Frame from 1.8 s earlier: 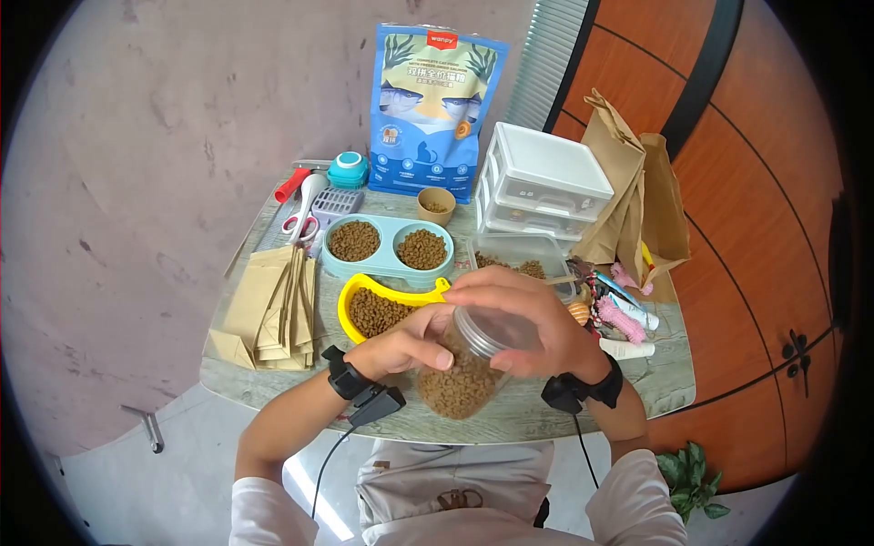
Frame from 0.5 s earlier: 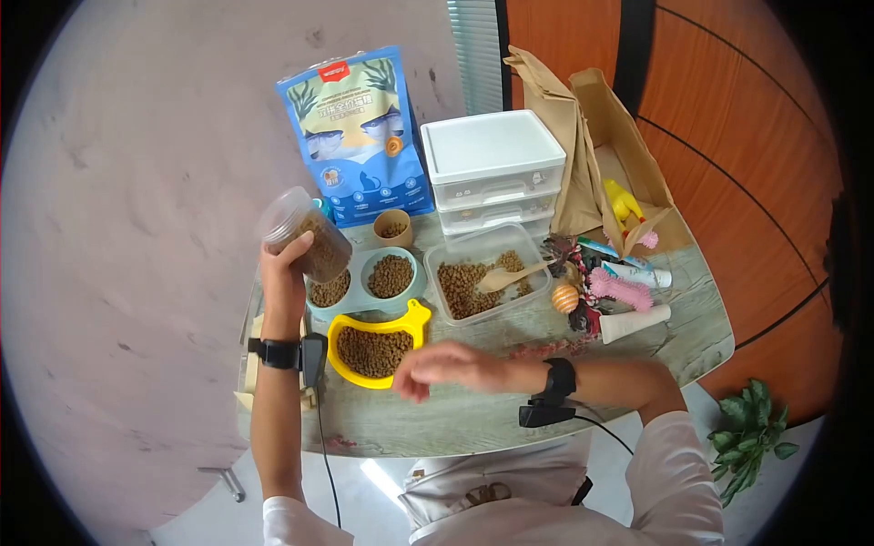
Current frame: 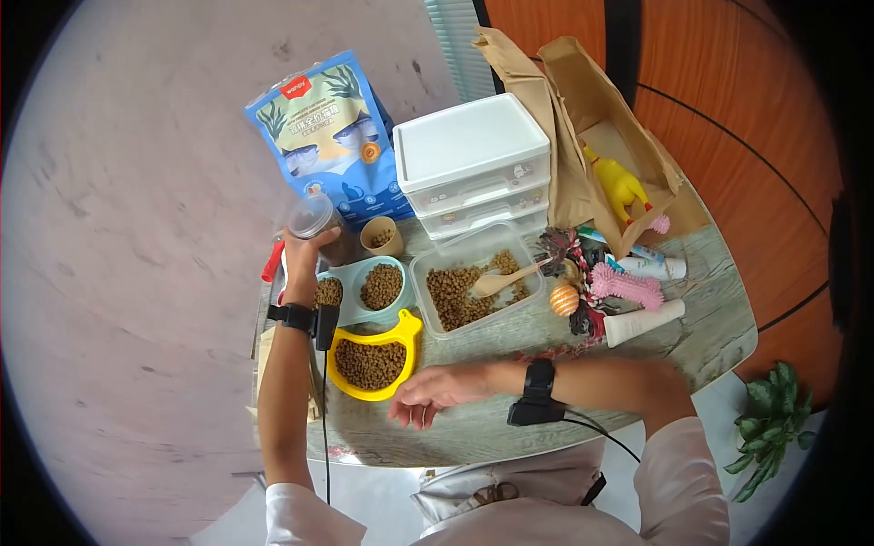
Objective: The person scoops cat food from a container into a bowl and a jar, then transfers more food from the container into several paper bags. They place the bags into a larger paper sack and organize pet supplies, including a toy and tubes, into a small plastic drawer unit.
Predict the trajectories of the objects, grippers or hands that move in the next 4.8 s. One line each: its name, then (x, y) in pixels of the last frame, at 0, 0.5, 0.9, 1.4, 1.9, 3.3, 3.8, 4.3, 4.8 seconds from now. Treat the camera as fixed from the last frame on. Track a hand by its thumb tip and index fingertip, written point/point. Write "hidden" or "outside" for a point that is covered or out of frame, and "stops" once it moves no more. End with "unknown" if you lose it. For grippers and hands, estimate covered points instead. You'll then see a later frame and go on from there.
small brown paper bag: (255, 407) (255, 407) (255, 407) (255, 407) (245, 368) (356, 357) (368, 348) (359, 307) (336, 301)
left hand: (334, 232)/(313, 210) (345, 245)/(327, 220) (299, 256)/(275, 239) (278, 364)/(258, 347) (250, 369)/(243, 358) (359, 322)/(409, 300) (360, 336)/(407, 293) (377, 335)/(438, 306) (354, 342)/(419, 295)
right hand: (405, 398)/(393, 420) (407, 399)/(397, 421) (415, 398)/(410, 428) (414, 395)/(402, 420) (413, 398)/(401, 422) (428, 289)/(411, 286) (418, 262)/(408, 264) (436, 219)/(418, 215) (448, 215)/(422, 210)

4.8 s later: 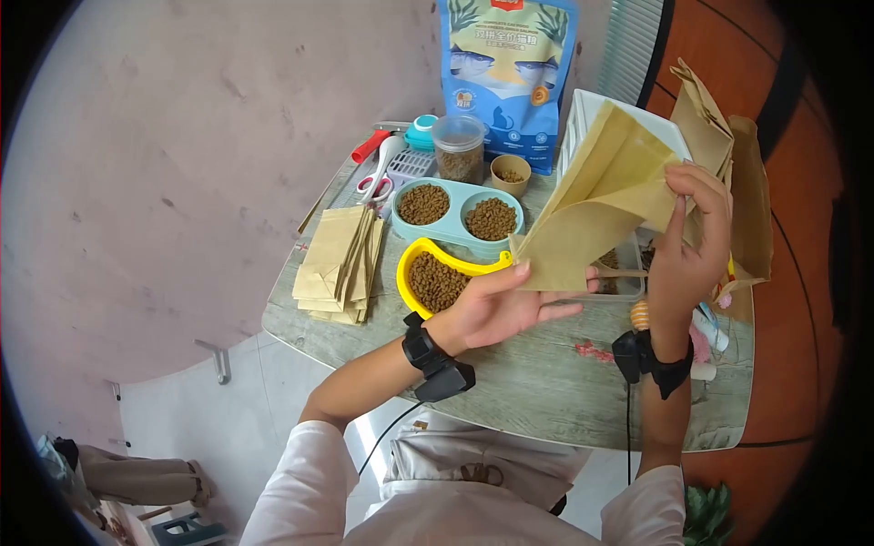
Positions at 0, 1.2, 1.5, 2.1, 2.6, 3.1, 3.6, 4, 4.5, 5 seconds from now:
small brown paper bag: (595, 205) (551, 169) (532, 199) (520, 226) (549, 246) (558, 235) (578, 256) (568, 247) (556, 258) (582, 239)
left hand: (525, 257)/(581, 244) (456, 201)/(497, 174) (440, 196)/(475, 173) (436, 200)/(469, 163) (463, 221)/(493, 176) (466, 211)/(488, 175) (477, 215)/(507, 195) (464, 199)/(505, 185) stops
right hand: (676, 194)/(674, 178) (645, 218)/(639, 210) (608, 269)/(601, 254) (602, 295)/(608, 260) (596, 269)/(602, 221) (617, 244)/(615, 209) (636, 226)/(638, 197) (643, 228)/(658, 184) (627, 257)/(633, 203) (649, 232)/(653, 192)

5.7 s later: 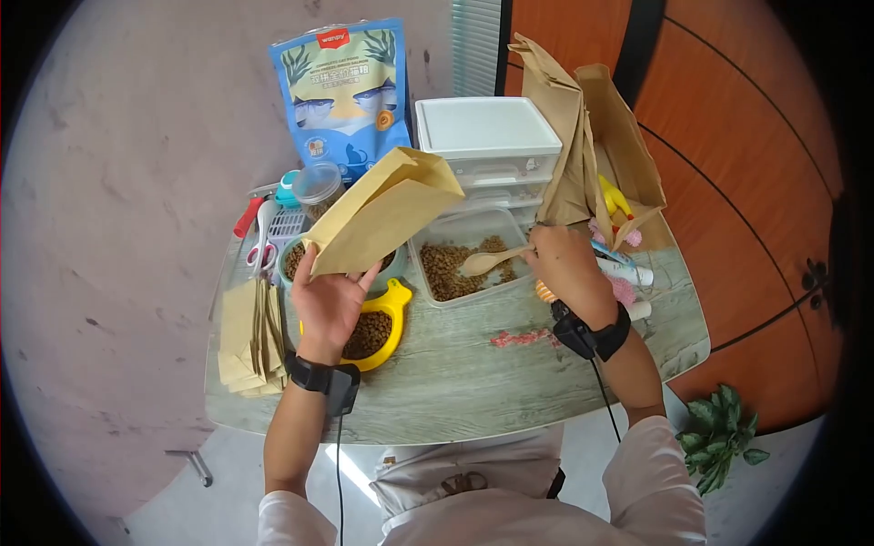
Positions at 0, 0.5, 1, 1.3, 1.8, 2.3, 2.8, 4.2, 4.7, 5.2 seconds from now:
small brown paper bag: (381, 213) (388, 227) (388, 225) (383, 232) (380, 239) (374, 231) (379, 230) (369, 207) (413, 221) (423, 227)
wooden spoon: (494, 258) (483, 239) (464, 244) (471, 262) (473, 255) (493, 229) (462, 198) (490, 214) (476, 264) (497, 265)
left hand: (307, 244)/(336, 223) (311, 245)/(330, 229) (313, 248)/(331, 233) (305, 245)/(332, 230) (298, 242)/(324, 227) (294, 244)/(315, 231) (301, 244)/(328, 233) (313, 248)/(344, 228) (347, 256)/(384, 239) unknown
right hand: (526, 254)/(539, 252) (511, 227)/(513, 228) (492, 234)/(491, 234) (498, 243)/(500, 246) (499, 234)/(500, 242) (532, 198)/(531, 214) (503, 164)/(503, 183) (526, 186)/(523, 183) (480, 249)/(476, 238) (523, 242)/(523, 235)

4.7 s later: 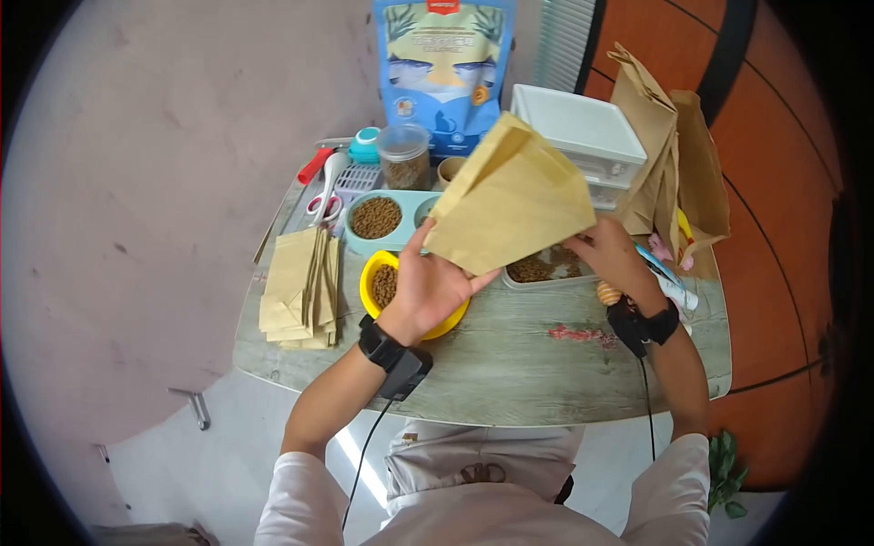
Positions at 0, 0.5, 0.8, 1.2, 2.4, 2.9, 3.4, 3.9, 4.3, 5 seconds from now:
small brown paper bag: (508, 198) (518, 206) (525, 211) (518, 206) (469, 194) (474, 197) (494, 199) (458, 183) (479, 189) (493, 205)
wooden spoon: (557, 253) (572, 258) (566, 266) (540, 265) (587, 209) (575, 184) (550, 182) (614, 154) (568, 250) (549, 257)
right hand: (565, 238)/(561, 227) (602, 240)/(601, 234) (573, 234)/(565, 234) (565, 228)/(557, 237) (627, 191)/(620, 203) (615, 169)/(607, 177) (567, 187)/(555, 177) (651, 166)/(648, 156) (596, 234)/(592, 232) (576, 241)/(566, 245)

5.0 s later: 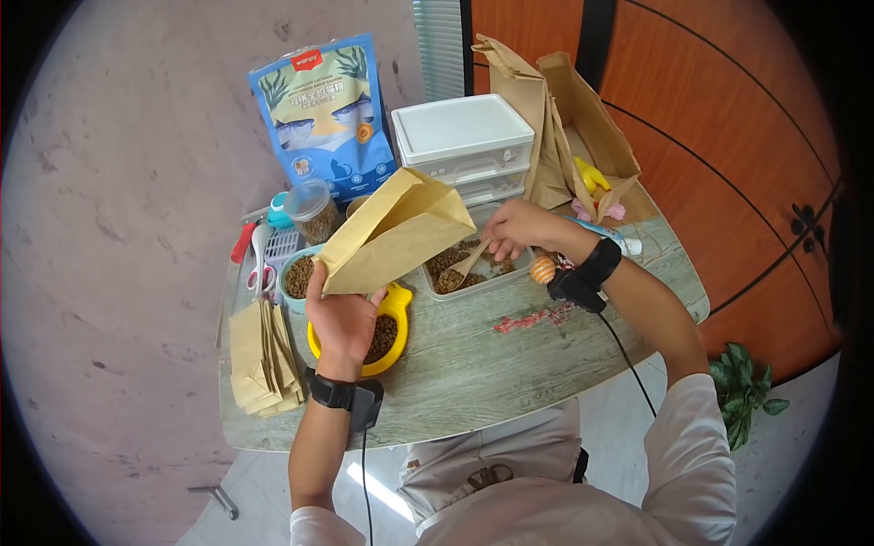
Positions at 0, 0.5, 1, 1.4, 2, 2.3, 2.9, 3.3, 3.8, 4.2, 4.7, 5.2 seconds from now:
small brown paper bag: (393, 233) (371, 238) (374, 237) (382, 233) (375, 217) (391, 218) (429, 230) (426, 230) (413, 234) (389, 233) (373, 236) (357, 233)
wooden spoon: (470, 259) (487, 234) (471, 195) (443, 199) (482, 215) (477, 232) (489, 259) (488, 264) (470, 269) (476, 258) (492, 219) (480, 201)
left hand: (318, 263)/(345, 243) (297, 264)/(315, 247) (300, 264)/(319, 247) (312, 261)/(338, 243) (318, 265)/(346, 244) (337, 267)/(366, 243) (359, 269)/(400, 249) (363, 272)/(397, 248) (359, 272)/(390, 248) (323, 269)/(350, 245) (303, 270)/(324, 250) (293, 272)/(313, 251)
right hand: (490, 236)/(484, 243) (513, 206)/(514, 216) (507, 169)/(500, 179) (460, 200)/(446, 194) (511, 198)/(507, 192) (502, 236)/(491, 228) (499, 253)/(502, 250) (500, 240)/(502, 247) (485, 247)/(480, 254) (502, 238)/(494, 244) (520, 199)/(519, 210) (510, 170)/(501, 181)

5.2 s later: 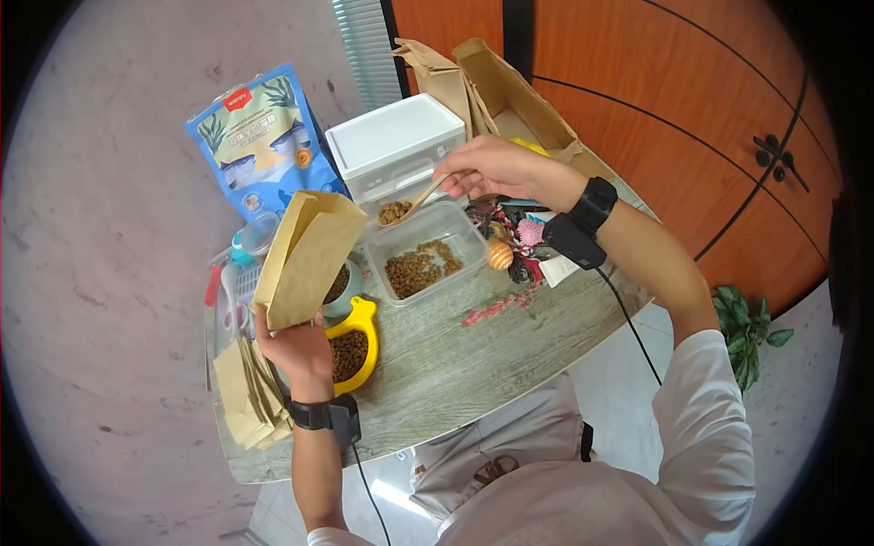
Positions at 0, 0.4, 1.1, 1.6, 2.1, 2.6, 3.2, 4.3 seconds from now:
small brown paper bag: (309, 257) (328, 257) (316, 251) (322, 247) (345, 244) (347, 243) (351, 246) (330, 257)
wooden spoon: (417, 202) (408, 189) (377, 167) (446, 224) (413, 253) (451, 223) (424, 269) (442, 227)
left hand: (255, 305)/(272, 281) (269, 300)/(287, 281) (278, 300)/(295, 272) (298, 297)/(318, 267) (307, 293)/(332, 265) (309, 293)/(335, 266) (315, 292)/(341, 265) (264, 297)/(284, 278)
right hand: (440, 166)/(434, 179) (431, 153)/(424, 167) (410, 153)/(400, 152) (454, 210)/(455, 208) (428, 254)/(422, 249) (463, 215)/(465, 216) (431, 246)/(433, 254) (463, 199)/(463, 212)

